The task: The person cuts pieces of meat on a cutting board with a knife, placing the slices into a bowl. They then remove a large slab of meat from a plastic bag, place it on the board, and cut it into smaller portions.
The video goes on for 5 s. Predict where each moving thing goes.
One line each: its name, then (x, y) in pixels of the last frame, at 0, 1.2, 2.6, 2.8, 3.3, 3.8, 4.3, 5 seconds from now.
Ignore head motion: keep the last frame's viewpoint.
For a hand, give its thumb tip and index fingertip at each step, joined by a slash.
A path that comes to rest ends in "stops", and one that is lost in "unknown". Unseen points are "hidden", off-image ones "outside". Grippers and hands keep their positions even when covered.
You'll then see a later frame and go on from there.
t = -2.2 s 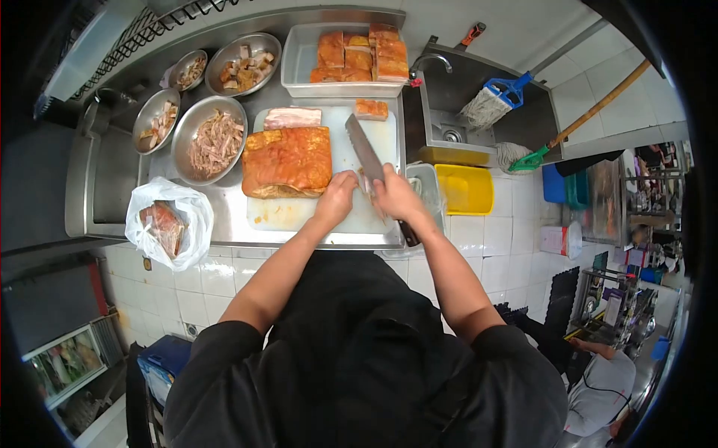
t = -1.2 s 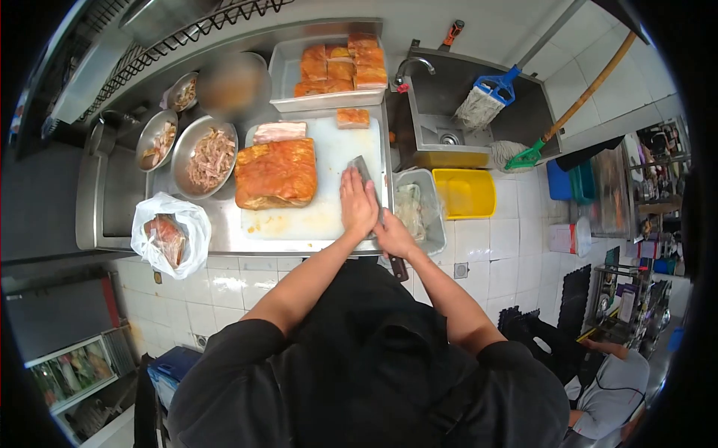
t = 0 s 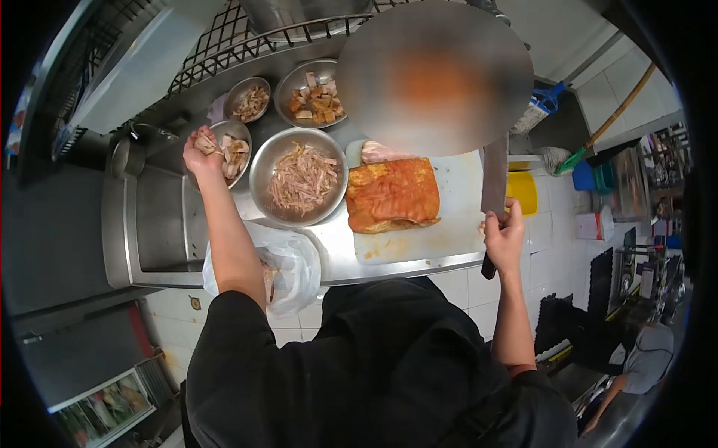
cleaver with dark handle: (494, 199) (517, 210) (485, 228) (484, 227) (480, 226) (476, 227) (480, 223) (474, 205)
large slab of roast pork: (393, 195) (393, 195) (409, 211) (411, 210) (411, 212) (407, 209) (412, 212) (431, 219)
left hand: (189, 133)/(193, 128) (436, 191)/(434, 185) (408, 197)/(385, 161) (399, 233)/(386, 181) (434, 220)/(421, 183) (440, 240)/(450, 199) (436, 229)/(422, 182) (448, 190)/(443, 178)
right hand: (487, 209)/(495, 200) (516, 223)/(519, 224) (494, 240)/(493, 233) (492, 239)/(491, 234) (487, 241)/(488, 234) (484, 243)/(487, 237) (485, 240)/(488, 233) (480, 230)/(485, 221)

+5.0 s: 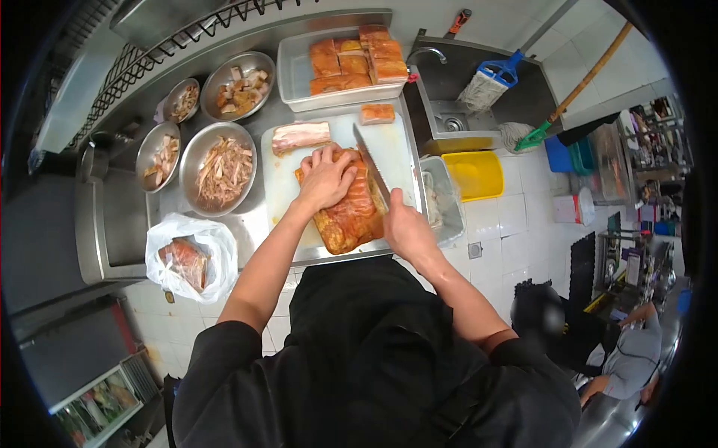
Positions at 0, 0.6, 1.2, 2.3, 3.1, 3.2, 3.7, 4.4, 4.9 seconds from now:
cleaver with dark handle: (380, 184) (364, 169) (369, 174) (378, 198) (385, 211) (389, 207) (380, 203) (376, 201) (373, 199)
large slab of roast pork: (343, 202) (341, 201) (343, 202) (339, 200) (339, 200) (338, 200) (335, 200) (333, 196) (331, 194)
left hand: (355, 169)/(352, 157) (353, 169)/(351, 157) (353, 168)/(353, 156) (351, 165)/(347, 153) (347, 162)/(343, 152) (345, 163)/(341, 153) (346, 162)/(339, 151) (351, 179)/(343, 171) (361, 185)/(344, 175)
right hand: (389, 212)/(396, 202) (377, 193)/(378, 187) (375, 195)/(377, 185) (390, 227)/(390, 217) (398, 230)/(399, 216) (399, 228)/(403, 215) (391, 221)/(389, 214) (383, 211)/(384, 204) (383, 211)/(385, 204)

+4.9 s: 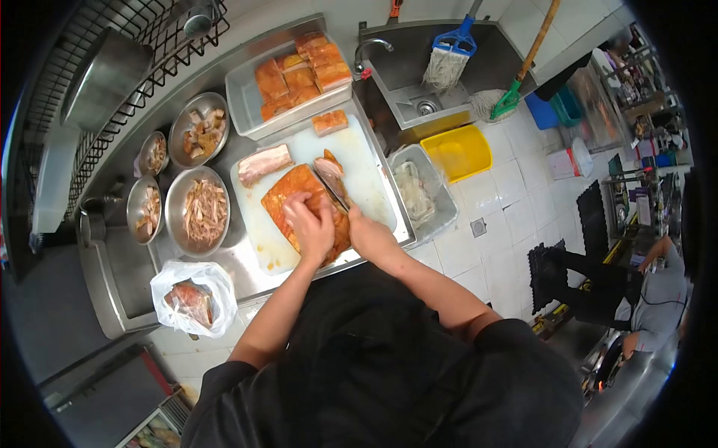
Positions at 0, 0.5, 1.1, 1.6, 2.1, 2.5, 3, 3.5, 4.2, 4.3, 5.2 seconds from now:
cleaver with dark handle: (344, 208) (368, 207) (394, 205) (355, 169) (359, 173) (353, 186) (353, 229) (382, 219) (346, 207) (344, 208) (363, 208)
large slab of roast pork: (305, 212) (294, 215) (264, 216) stops
long strip of pork: (335, 183) (356, 185) (357, 197) (357, 197) (339, 195) (318, 224) (301, 234) (298, 239) stops
small browned piece of pork: hidden hidden hidden hidden hidden (327, 196) (332, 203) (353, 219) (348, 219) stops
left hand: (326, 198)/(308, 193) (319, 217)/(308, 196) (331, 206)/(327, 202) (346, 227)/(340, 226) (344, 211)/(336, 199) (322, 228)/(313, 217) (311, 240)/(305, 228) (345, 224)/(349, 215) (346, 216)/(344, 210) (345, 216)/(343, 211) (331, 200)/(329, 195)
right hand: (357, 218)/(357, 210) (373, 221)/(379, 214) (404, 220)/(408, 209) (367, 178)/(365, 169) (375, 179)/(371, 169) (370, 198)/(369, 186) (366, 240)/(372, 232) (394, 231)/(396, 221) (363, 214)/(364, 210) (357, 211)/(358, 206) (378, 220)/(377, 212)

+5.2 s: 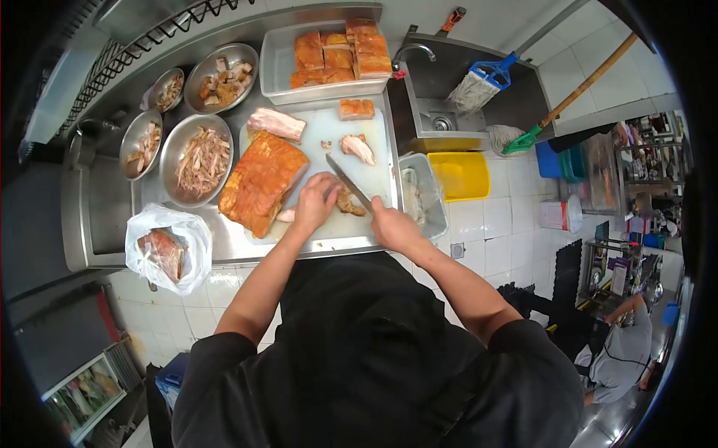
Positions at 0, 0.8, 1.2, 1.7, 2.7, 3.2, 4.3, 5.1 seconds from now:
cleaver with dark handle: (366, 202) (363, 184) (352, 182) (351, 176) (352, 178) (352, 190) (354, 200) (362, 213)
left hand: (336, 185)/(336, 180) (346, 191)/(347, 184) (342, 193)/(344, 188) (341, 201)/(341, 195) stops
right hand: (377, 217)/(378, 209) (371, 199)/(375, 190) (359, 197)/(362, 190) (359, 192)/(366, 186) (362, 201)/(366, 193) (365, 206)/(365, 197) (369, 213)/(368, 206) (379, 233)/(377, 222)

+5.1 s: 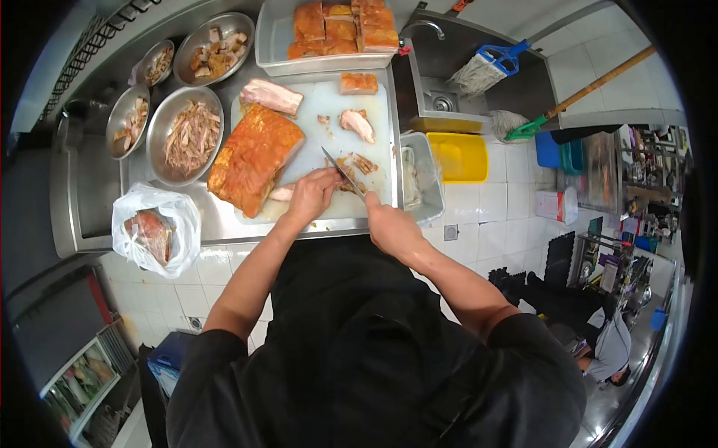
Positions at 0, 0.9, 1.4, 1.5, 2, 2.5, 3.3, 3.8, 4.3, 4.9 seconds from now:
cleaver with dark handle: (360, 194) (361, 199) (346, 183) (349, 182) (399, 185) (390, 188) (374, 180) (368, 176) (371, 179) (363, 179)
small browned piece of pork: (347, 179) (347, 179) (342, 175) (344, 175) (363, 176) stops
left hand: (332, 181)/(338, 176) (330, 181)/(337, 177) (332, 183)/(337, 178) (334, 184)/(338, 180) (370, 190)/(366, 157) (366, 186)/(365, 159) (354, 186)/(361, 180) stops
right hand: (378, 215)/(376, 204) (379, 219)/(379, 207) (359, 197)/(358, 190) (361, 195)/(364, 188) (402, 194)/(411, 189) (397, 197)/(404, 191) (386, 198)/(388, 188) (380, 191)/(379, 181) (376, 188)/(376, 175) (371, 193)/(375, 170)

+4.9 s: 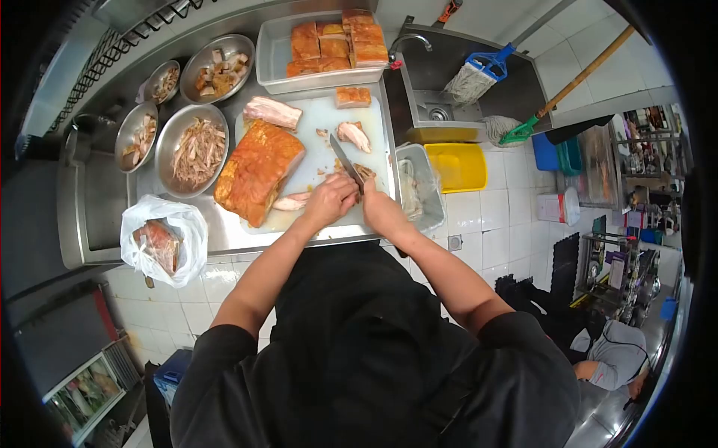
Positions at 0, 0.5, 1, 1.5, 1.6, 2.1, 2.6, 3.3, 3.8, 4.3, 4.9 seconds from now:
cleaver with dark handle: (361, 187) (356, 187) (357, 183) (350, 185) (352, 191) (349, 183) (344, 187) (345, 191) (340, 198) (341, 195) (333, 195)
left hand: (352, 191)/(355, 186) (339, 188)/(345, 184) (340, 186)/(346, 181) (337, 190)/(343, 184) (334, 189)/(340, 184) (329, 187)/(337, 184) (329, 191)/(334, 187) (320, 188)/(323, 184) (328, 204)/(333, 198) (323, 196)/(326, 189) (318, 198)/(323, 194)
right hand: (370, 200)/(373, 178) (366, 204)/(367, 194) (365, 188)/(366, 180) (362, 191)/(361, 186) (361, 200)/(361, 192) (354, 190)/(358, 183) (355, 197)/(354, 189) (350, 198)/(355, 183) (350, 214)/(351, 205) (348, 203)/(352, 191) (339, 205)/(341, 187)

